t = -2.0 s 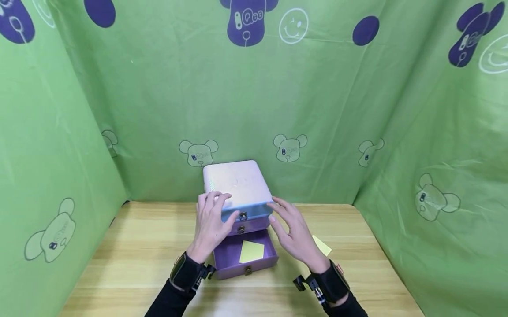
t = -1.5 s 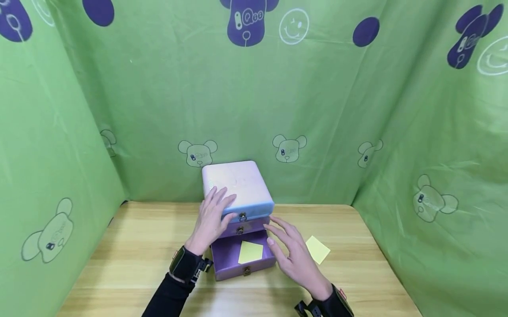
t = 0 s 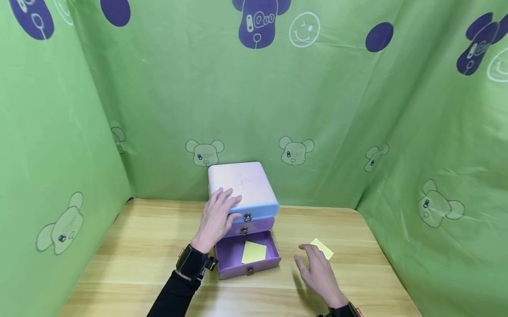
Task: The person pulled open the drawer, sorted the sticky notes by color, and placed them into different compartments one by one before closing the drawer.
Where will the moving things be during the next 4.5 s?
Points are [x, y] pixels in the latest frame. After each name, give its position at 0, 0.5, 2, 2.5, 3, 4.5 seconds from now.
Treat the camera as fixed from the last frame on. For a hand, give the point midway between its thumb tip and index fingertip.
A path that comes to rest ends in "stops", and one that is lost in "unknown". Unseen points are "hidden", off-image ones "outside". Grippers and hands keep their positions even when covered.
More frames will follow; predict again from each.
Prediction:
right hand: [309, 250] [319, 248] [327, 248] [328, 250] [329, 251] [338, 247]

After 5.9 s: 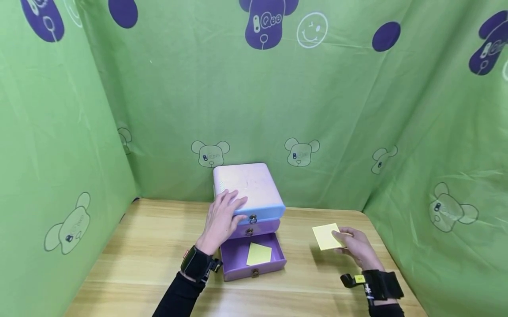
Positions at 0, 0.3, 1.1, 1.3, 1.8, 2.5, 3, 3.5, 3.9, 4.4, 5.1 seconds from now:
yellow sticky note pad: [328, 237] [327, 232] [313, 227] [308, 228] [297, 232] [282, 239] [270, 244] [261, 246] [258, 249] stops
right hand: [345, 230] [345, 225] [330, 219] [325, 219] [314, 223] [297, 229] [286, 234] [279, 237] [276, 241] [274, 241] [274, 244]

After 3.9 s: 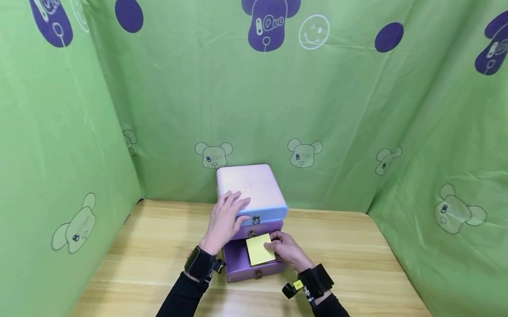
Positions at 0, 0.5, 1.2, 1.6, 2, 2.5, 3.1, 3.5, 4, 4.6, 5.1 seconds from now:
purple plastic drawer: [256, 258] [256, 258] [256, 258] [256, 258] [256, 258] [256, 258] [256, 258] [255, 257] [254, 255] [252, 250] [252, 247]
right hand: [279, 242] [277, 242] [277, 245] [278, 248] [278, 244] [279, 245] [265, 266] [262, 277] [260, 276] [257, 267] [256, 260]

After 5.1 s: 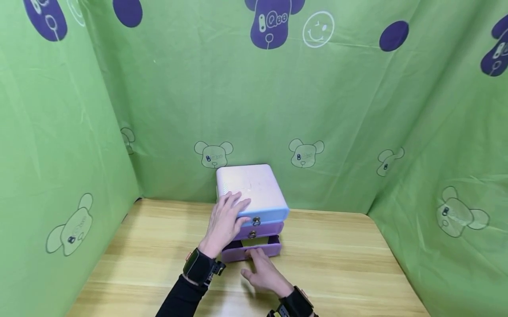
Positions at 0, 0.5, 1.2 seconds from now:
right hand: [256, 262] [256, 255] [255, 250]

